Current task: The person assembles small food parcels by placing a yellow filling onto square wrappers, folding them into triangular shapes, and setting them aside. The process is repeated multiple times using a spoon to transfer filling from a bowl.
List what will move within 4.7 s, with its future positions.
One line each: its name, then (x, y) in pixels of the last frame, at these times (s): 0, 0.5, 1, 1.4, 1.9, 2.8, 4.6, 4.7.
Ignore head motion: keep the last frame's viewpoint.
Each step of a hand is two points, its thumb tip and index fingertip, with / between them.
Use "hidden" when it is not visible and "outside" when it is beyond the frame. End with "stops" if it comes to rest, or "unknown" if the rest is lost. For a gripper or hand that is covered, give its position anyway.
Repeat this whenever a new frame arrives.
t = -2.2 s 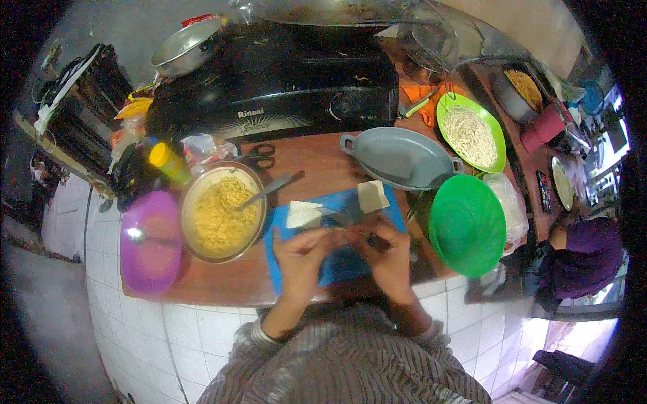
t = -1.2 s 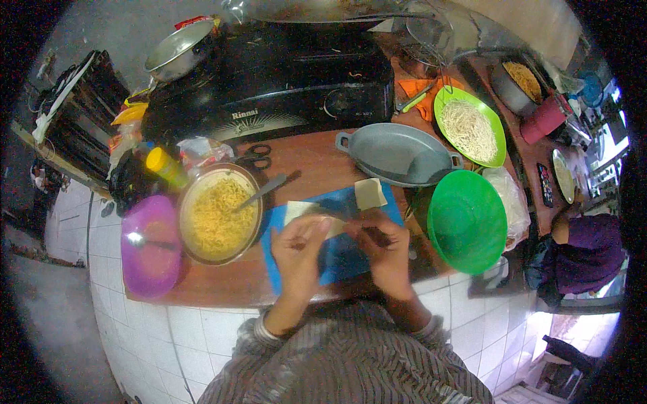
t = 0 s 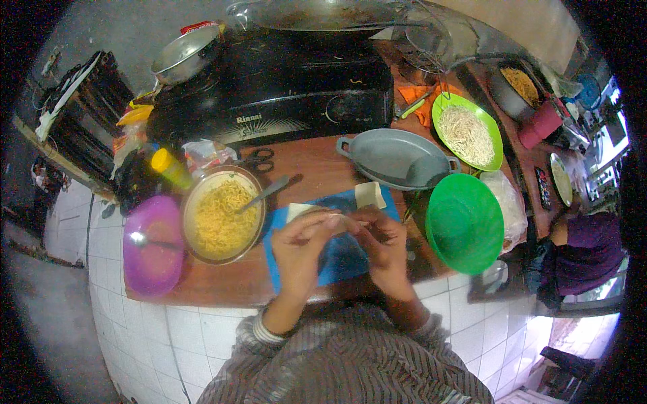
creased pale wrapper: (342, 221) (347, 215) (356, 209) (452, 155) (508, 115) (501, 114) (392, 205) (392, 206)
left hand: (333, 222)/(331, 212) (338, 227)/(336, 215) (346, 221)/(346, 206) (430, 156)/(432, 153) (505, 113)/(502, 111) (499, 113)/(497, 111) (394, 199)/(394, 184) (392, 199)/(392, 186)
right hand: (352, 228)/(348, 224) (360, 219)/(356, 217) (369, 216)/(361, 213) (466, 214)/(456, 187) (447, 319)/(431, 299) (463, 339)/(449, 320) (425, 197)/(418, 195) (422, 198)/(417, 196)

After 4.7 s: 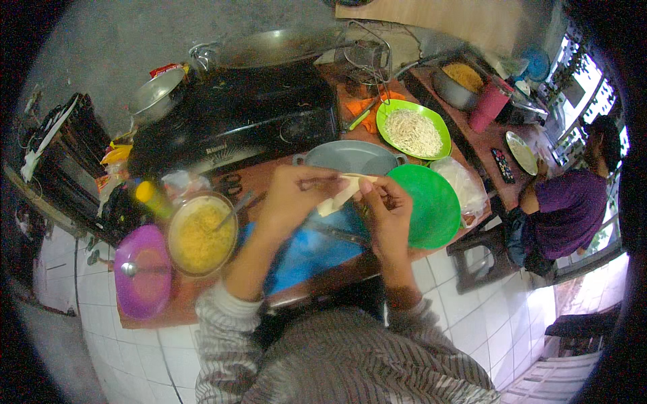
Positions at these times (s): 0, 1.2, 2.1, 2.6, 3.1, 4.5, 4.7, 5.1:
creased pale wrapper: (342, 195) (326, 195) (330, 196) (330, 196) (330, 196) hidden hidden hidden
clear plastic bag of wrappers: (466, 191) (466, 191) (466, 191) (461, 183) (452, 177) (465, 182) (460, 185) (458, 188)
left hand: (339, 188)/(338, 178) (320, 191)/(318, 189) (294, 219)/(292, 212) (311, 214)/(312, 207) (323, 239)/(328, 228) (447, 167)/(438, 160) (439, 168)/(433, 160) (438, 169)/(433, 165)
right hand: (365, 182)/(361, 183) (383, 204)/(384, 192) (490, 213)/(494, 207) (474, 212)/(476, 184) (460, 197)/(456, 177) (470, 185)/(473, 176) (449, 178)/(456, 170) (450, 180)/(452, 174)

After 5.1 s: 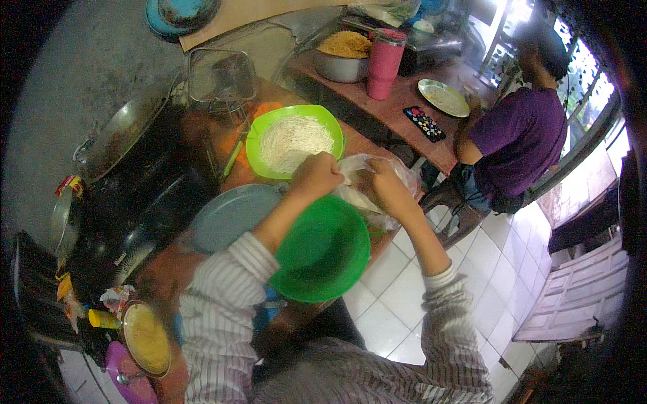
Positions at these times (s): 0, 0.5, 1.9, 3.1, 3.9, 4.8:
flat square pale wrapper: hidden hidden hidden (374, 168) (380, 216) (373, 211)
clear plastic bag of wrappers: (368, 192) (371, 192) (372, 192) (370, 194) (378, 188) (366, 178)
left hand: (338, 178)/(332, 174) (347, 178)/(338, 168) (348, 174)/(341, 164) (348, 165)/(350, 158) (347, 191)/(343, 187) (319, 167)/(320, 166)
right hand: (357, 185)/(359, 175) (359, 185)/(359, 173) (366, 181)/(359, 165) (389, 171)/(390, 168) (383, 198)/(374, 193) (384, 194)/(372, 190)

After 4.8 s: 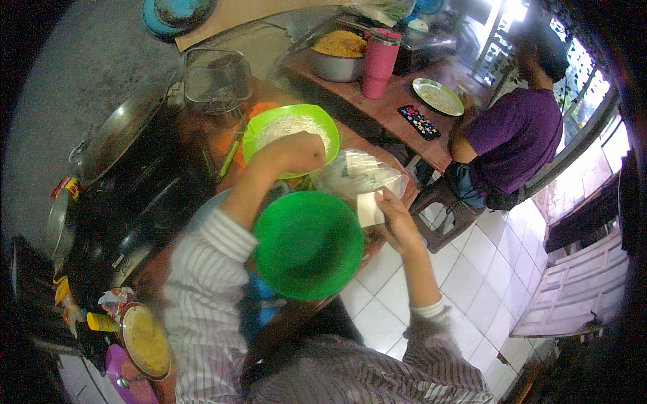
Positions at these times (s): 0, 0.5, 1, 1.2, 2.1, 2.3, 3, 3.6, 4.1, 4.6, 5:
flat square pale wrapper: (370, 209) (363, 205) (221, 328) (208, 353) (192, 390) (198, 389) (210, 376) (203, 380) (199, 383) (199, 381) (193, 381)
metal fork: hidden hidden (148, 330) (148, 330) (133, 332) (129, 330) (138, 322) (143, 294) (140, 311) (147, 294) (138, 283)
left hand: (315, 167)/(316, 165) (310, 185)/(317, 189) (186, 313)/(207, 298) (177, 347)/(190, 333) (205, 398)/(189, 383) (208, 395)/(192, 381) (205, 380)/(202, 361) (198, 386)/(197, 365) (195, 389)/(193, 371) (188, 388)/(192, 366) (182, 391)/(187, 369)
right hand: (381, 192)/(369, 189) (376, 194)/(369, 194) (213, 319)/(203, 309) (201, 352)/(191, 340) (126, 333)/(126, 326) (119, 332)/(120, 322) (121, 310)/(127, 307) (126, 267)/(134, 275) (121, 296)/(130, 298) (133, 269)/(141, 280) (126, 255)/(132, 266)

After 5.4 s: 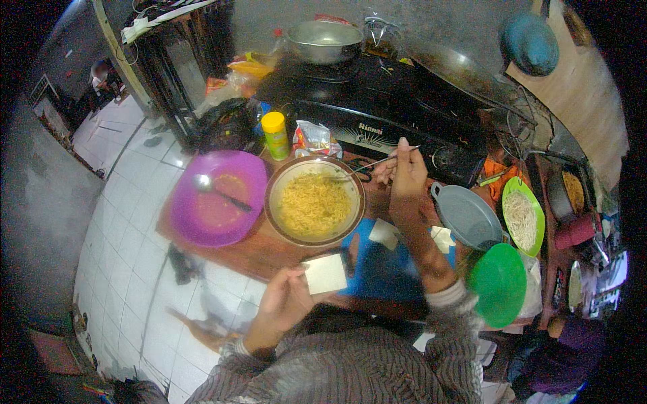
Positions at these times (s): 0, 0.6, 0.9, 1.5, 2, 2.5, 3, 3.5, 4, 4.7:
flat square pale wrapper: (325, 274) (326, 270) (316, 266) (274, 241) (268, 230) (261, 230) (256, 221) (300, 203) (311, 208) (313, 210)
metal fork: (374, 164) (360, 162) (355, 161) (366, 160) (354, 162) (347, 162) (358, 156) (374, 147) (369, 167) (349, 162)
left hand: (301, 268)/(328, 258) (301, 264)/(327, 254) (290, 260)/(319, 250) (244, 244)/(253, 240) (237, 234)/(245, 237) (231, 235)/(239, 232) (226, 227)/(241, 215) (267, 203)/(286, 192) (270, 201)/(306, 188) (274, 201)/(308, 188)
right hand: (403, 142)/(393, 153) (389, 147)/(373, 152) (382, 151)/(372, 157) (407, 150)/(396, 151) (384, 152)/(376, 154) (375, 150)/(367, 155) (402, 141)/(390, 148) (434, 130)/(417, 138) (430, 136)/(411, 147) (378, 130)/(371, 138)

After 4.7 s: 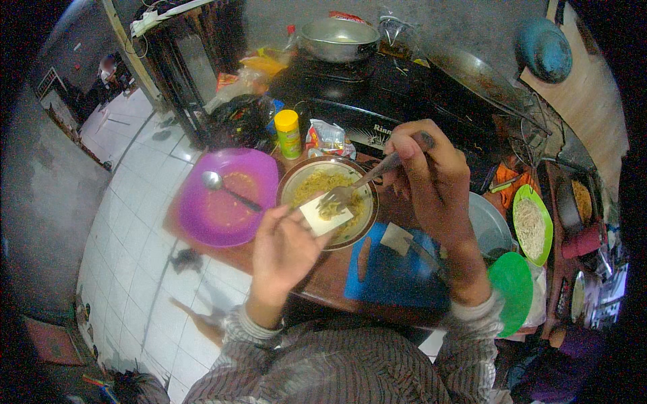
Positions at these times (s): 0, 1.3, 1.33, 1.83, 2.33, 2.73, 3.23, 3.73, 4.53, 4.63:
flat square pale wrapper: (327, 214) (331, 222) (331, 222) (331, 216) (333, 212) (349, 201) (551, 204) (562, 192) (547, 187) (546, 187)
metal fork: (374, 173) (353, 175) (353, 174) (346, 183) (354, 176) (387, 156) (372, 190) stops
left hand: (286, 203)/(322, 190) (293, 211)/(327, 198) (293, 211)/(327, 198) (293, 205)/(326, 193) (293, 206)/(325, 190) (306, 201)/(344, 183) (540, 174)/(554, 181) (555, 173)/(561, 173) (538, 165)/(545, 168) (535, 164)/(544, 167)
right hand: (401, 137)/(392, 144) (361, 147)/(360, 144) (358, 147)/(358, 144) (352, 169)/(350, 157) (362, 149)/(360, 150) (411, 130)/(407, 134) (405, 209)/(401, 198) (443, 343)/(442, 316) (503, 378)/(492, 359) (512, 373)/(496, 356)

